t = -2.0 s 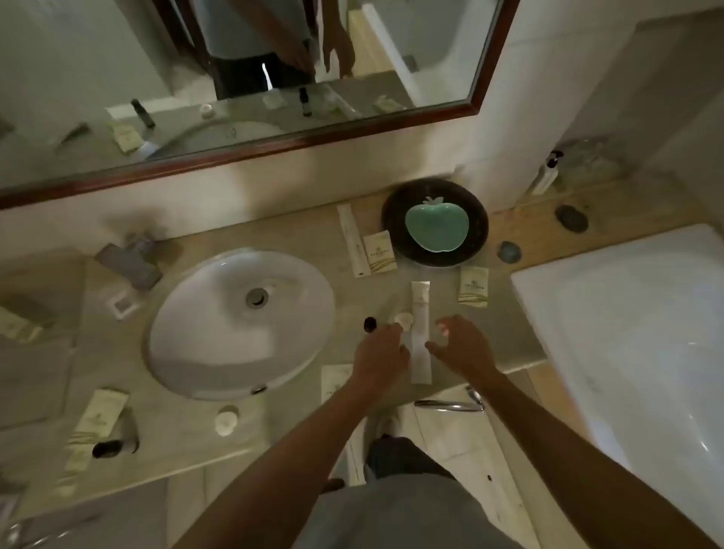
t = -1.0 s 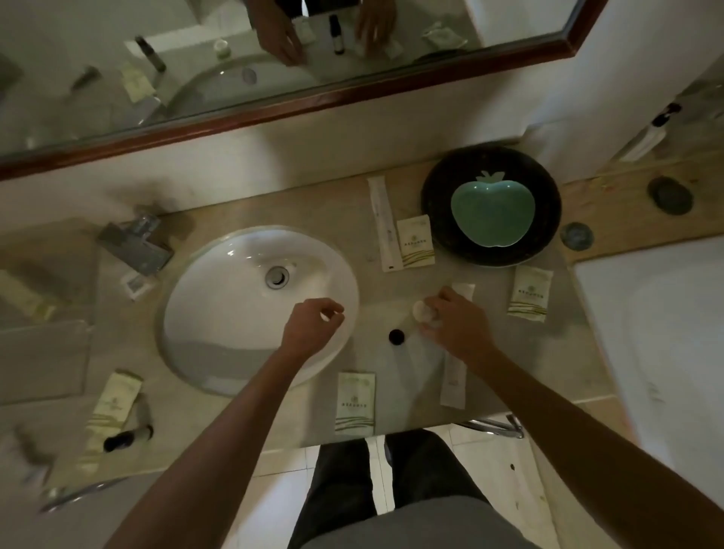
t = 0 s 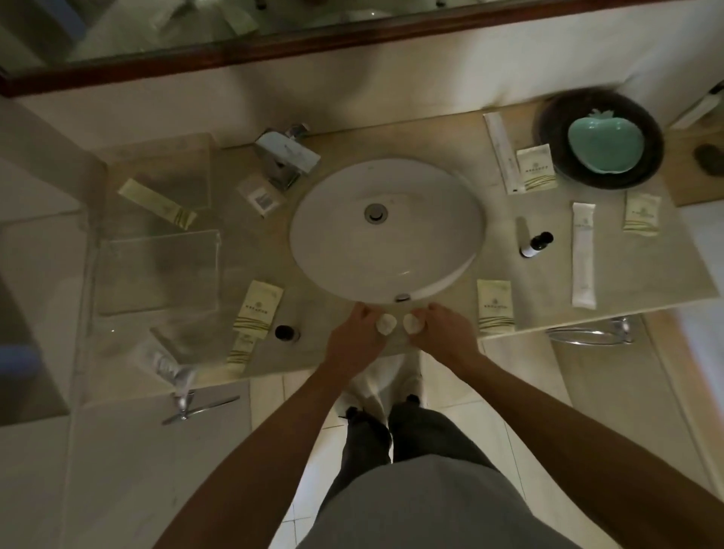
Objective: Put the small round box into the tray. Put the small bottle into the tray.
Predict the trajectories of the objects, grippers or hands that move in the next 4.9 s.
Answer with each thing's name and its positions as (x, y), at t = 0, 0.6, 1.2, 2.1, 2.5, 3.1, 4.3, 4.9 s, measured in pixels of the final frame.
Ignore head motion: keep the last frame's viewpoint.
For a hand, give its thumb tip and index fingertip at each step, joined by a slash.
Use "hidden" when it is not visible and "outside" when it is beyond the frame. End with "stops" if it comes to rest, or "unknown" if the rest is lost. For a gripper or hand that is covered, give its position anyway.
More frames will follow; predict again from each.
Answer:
small round white box: (413, 324) (412, 320) (397, 320) (198, 289) (197, 293) (201, 294) stops
small round white box: (387, 325) (387, 325) (366, 319) (193, 269) (203, 268) (211, 273) (205, 275) (205, 275)
left hand: (384, 331)/(376, 319) (379, 339)/(366, 321) (370, 327)/(357, 308) (199, 277)/(193, 267) (198, 270)/(200, 260) (205, 269)/(211, 261) (414, 262)/(415, 246) (530, 253)/(524, 243)
right hand: (408, 335)/(414, 320) (404, 320)/(403, 299) (394, 339)/(404, 318) (200, 302)/(198, 280) (194, 292)/(201, 279) (201, 291)/(209, 280) (488, 276)/(494, 266) (526, 238)/(535, 234)

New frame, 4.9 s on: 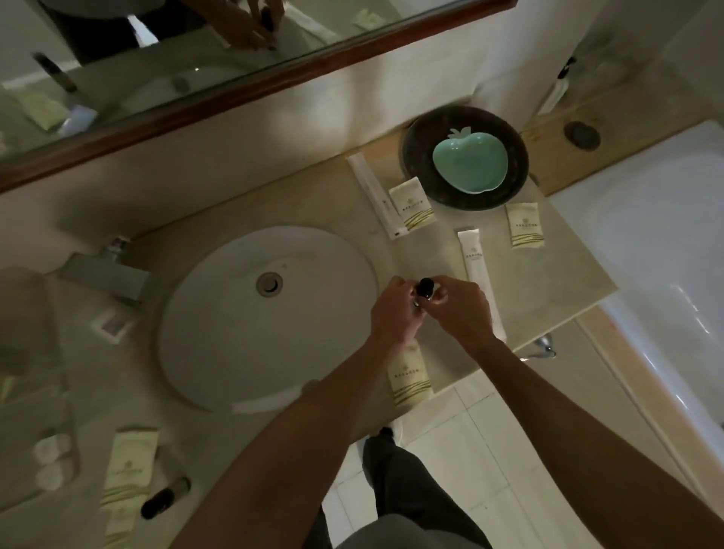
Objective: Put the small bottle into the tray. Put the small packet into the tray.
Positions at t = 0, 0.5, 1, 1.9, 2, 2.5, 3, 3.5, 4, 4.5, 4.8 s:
small dark bottle with white label: (424, 291) (245, 452) (229, 471) (115, 492) (65, 488) (35, 432) (37, 432) (44, 430) (27, 437) stops
small dark bottle with black cap: (165, 498) (165, 498) (165, 498) (70, 482) (11, 469) (9, 422) (25, 416) stops
pale yellow rectangular sachet: (130, 465) (130, 465) (130, 465) (130, 465) (130, 465) (130, 465) (130, 465) (130, 465) (130, 465) (130, 465) (118, 477)
left hand: (426, 304)/(419, 292) (245, 452)/(249, 446) (216, 494)/(219, 485) (77, 493)/(76, 473) (10, 484)/(10, 463) outside/(2, 414) outside/(3, 416) outside outside (82, 546)/(73, 534) (104, 501)/(98, 505)
right hand: (415, 293)/(424, 283) (235, 459)/(247, 453) (218, 487)/(224, 463) (90, 518)/(108, 486) (47, 511)/(57, 483) (25, 447)/(20, 427) (29, 439)/(26, 422) (44, 431)/(31, 421) (16, 451)/(16, 433) (124, 469)/(137, 434) (133, 443)/(146, 441)

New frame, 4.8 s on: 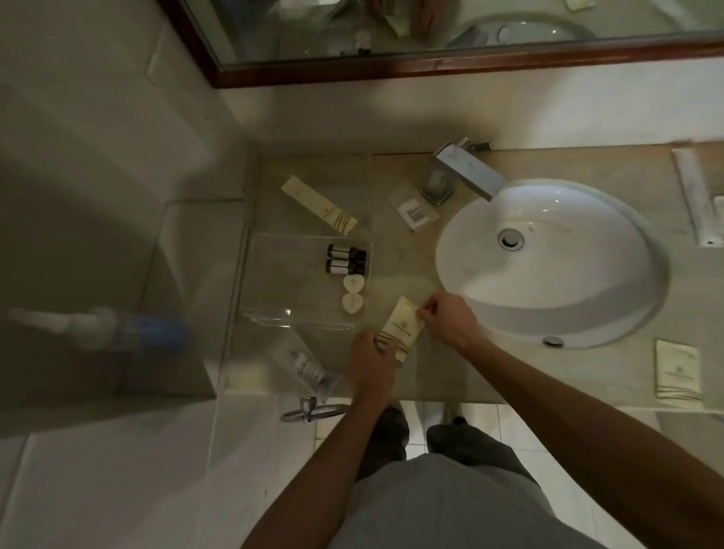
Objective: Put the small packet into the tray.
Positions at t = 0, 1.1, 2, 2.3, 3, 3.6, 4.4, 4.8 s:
pale yellow rectangular sachet: (400, 328) (448, 355) stops
long yellow package: (384, 364) (392, 343) (296, 291) (297, 300) stops
long yellow package: (319, 205) (319, 205) (319, 205) (319, 205) (318, 199) (331, 204) (300, 281) (299, 282)
left hand: (392, 339)/(382, 340) (377, 377)/(363, 373) (255, 283)/(251, 284) (256, 290)/(257, 289) (301, 197)/(295, 201) (294, 211)/(284, 207) (261, 264)/(260, 266) (265, 269)/(264, 268)
right hand: (418, 310)/(424, 313) (413, 313)/(400, 304) (340, 280)/(344, 284) (334, 295)/(342, 304) (338, 229)/(348, 239) (362, 188)/(362, 172) (331, 270)/(334, 275) (329, 274)/(334, 277)

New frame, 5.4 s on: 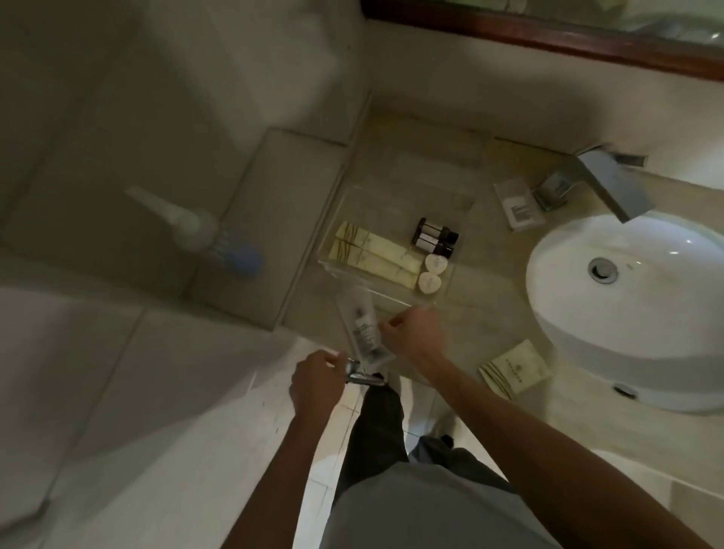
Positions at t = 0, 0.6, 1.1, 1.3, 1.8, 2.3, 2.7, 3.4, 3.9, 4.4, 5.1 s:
razor in translucent wrapper: (363, 325) (395, 349) (434, 351) (434, 352) (432, 352) (433, 357) (432, 350) (376, 216) (381, 218) (386, 220) (383, 212)
left hand: (342, 351)/(336, 362) (370, 364)/(370, 367) (403, 333)/(398, 333) (405, 329)/(403, 331) (400, 370)/(400, 365) (403, 334)/(398, 344) (400, 349)/(399, 352) (356, 204)/(340, 210) (348, 201)/(341, 203) (365, 202)/(365, 196) (373, 247)/(366, 241)
right hand: (383, 324)/(390, 338) (405, 355)/(413, 371) (464, 340)/(460, 325) (462, 335)/(458, 331) (467, 370)/(465, 374) (467, 342)/(469, 337) (471, 337)/(471, 342) (415, 219)/(414, 234) (411, 221)/(413, 233) (414, 215)/(415, 218) (391, 254)/(398, 245)

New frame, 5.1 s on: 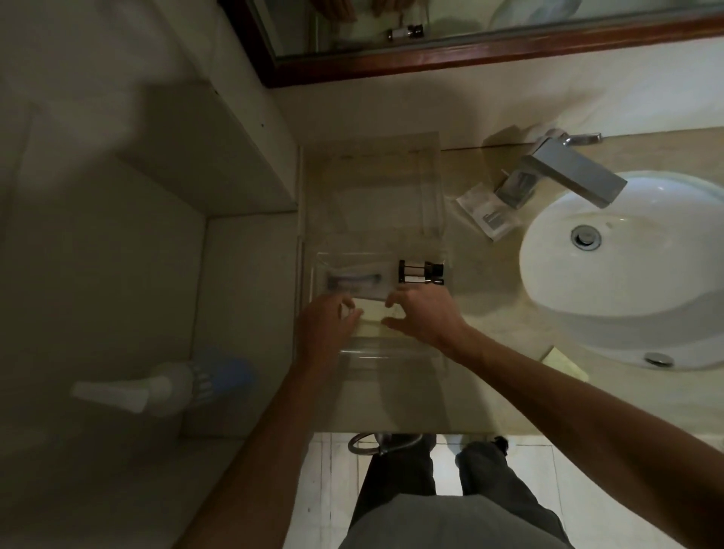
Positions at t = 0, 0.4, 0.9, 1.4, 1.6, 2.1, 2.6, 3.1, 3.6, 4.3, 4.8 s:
small translucent white packet: (488, 212) (488, 212) (492, 215) (485, 222) (487, 230) (485, 268) (492, 272) (495, 273) (491, 282) (504, 290) (393, 281)
left hand: (361, 312)/(351, 308) (371, 310)/(357, 306) (481, 208)/(478, 202) (467, 199)/(460, 201) (473, 206)/(468, 211) (475, 228)/(476, 227) (518, 297)/(507, 288) (481, 290)/(480, 286) (485, 284)/(469, 263) (494, 287)/(476, 275) (366, 269)/(364, 268)
right hand: (382, 313)/(386, 298) (393, 308)/(396, 299) (518, 230)/(525, 222) (525, 220)/(521, 216) (521, 224)/(518, 224) (505, 291)/(504, 291) (498, 243)/(486, 235) (509, 247)/(522, 256) (534, 280)/(535, 280) (543, 293)/(544, 295) (422, 289)/(422, 300)

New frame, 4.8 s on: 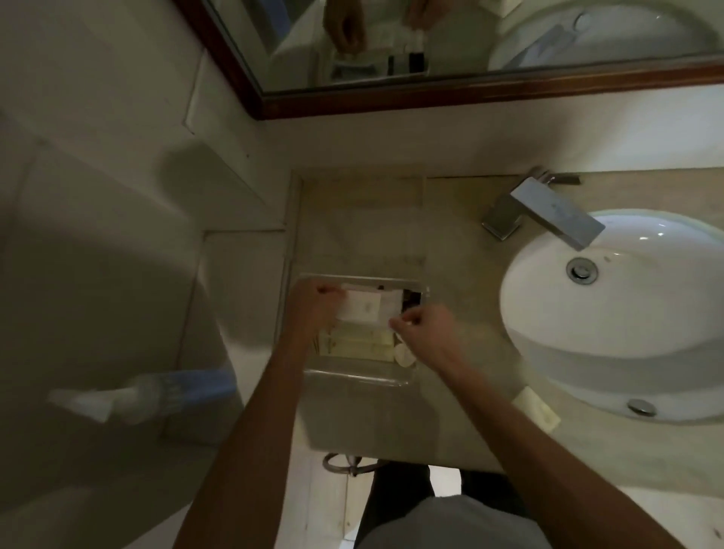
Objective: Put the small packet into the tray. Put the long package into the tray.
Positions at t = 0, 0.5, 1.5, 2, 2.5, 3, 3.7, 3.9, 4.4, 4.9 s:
pale yellow rectangular sachet: (535, 410) (535, 410) (535, 410) (535, 410) (535, 410) (535, 410) (518, 427) (516, 425) (395, 379) (327, 344)
pale yellow rectangular sachet: outside outside outside outside outside (544, 428) (519, 422) (516, 421) (396, 376) (328, 343)
small translucent white packet: (370, 307) (340, 300) stops
left hand: (343, 294)/(342, 292) (317, 285)/(315, 284) (549, 441)/(519, 415) outside outside (513, 431)/(507, 436) (504, 432)/(479, 420) (499, 429)/(477, 417) (373, 358)/(367, 361) (308, 323)/(307, 320)
right hand: (394, 319)/(394, 329) (364, 310)/(375, 331) (579, 422)/(583, 408) outside outside (572, 417)/(566, 416) (544, 409)/(548, 404) (541, 409)/(547, 410) (421, 386)/(424, 395) (344, 353)/(350, 363)

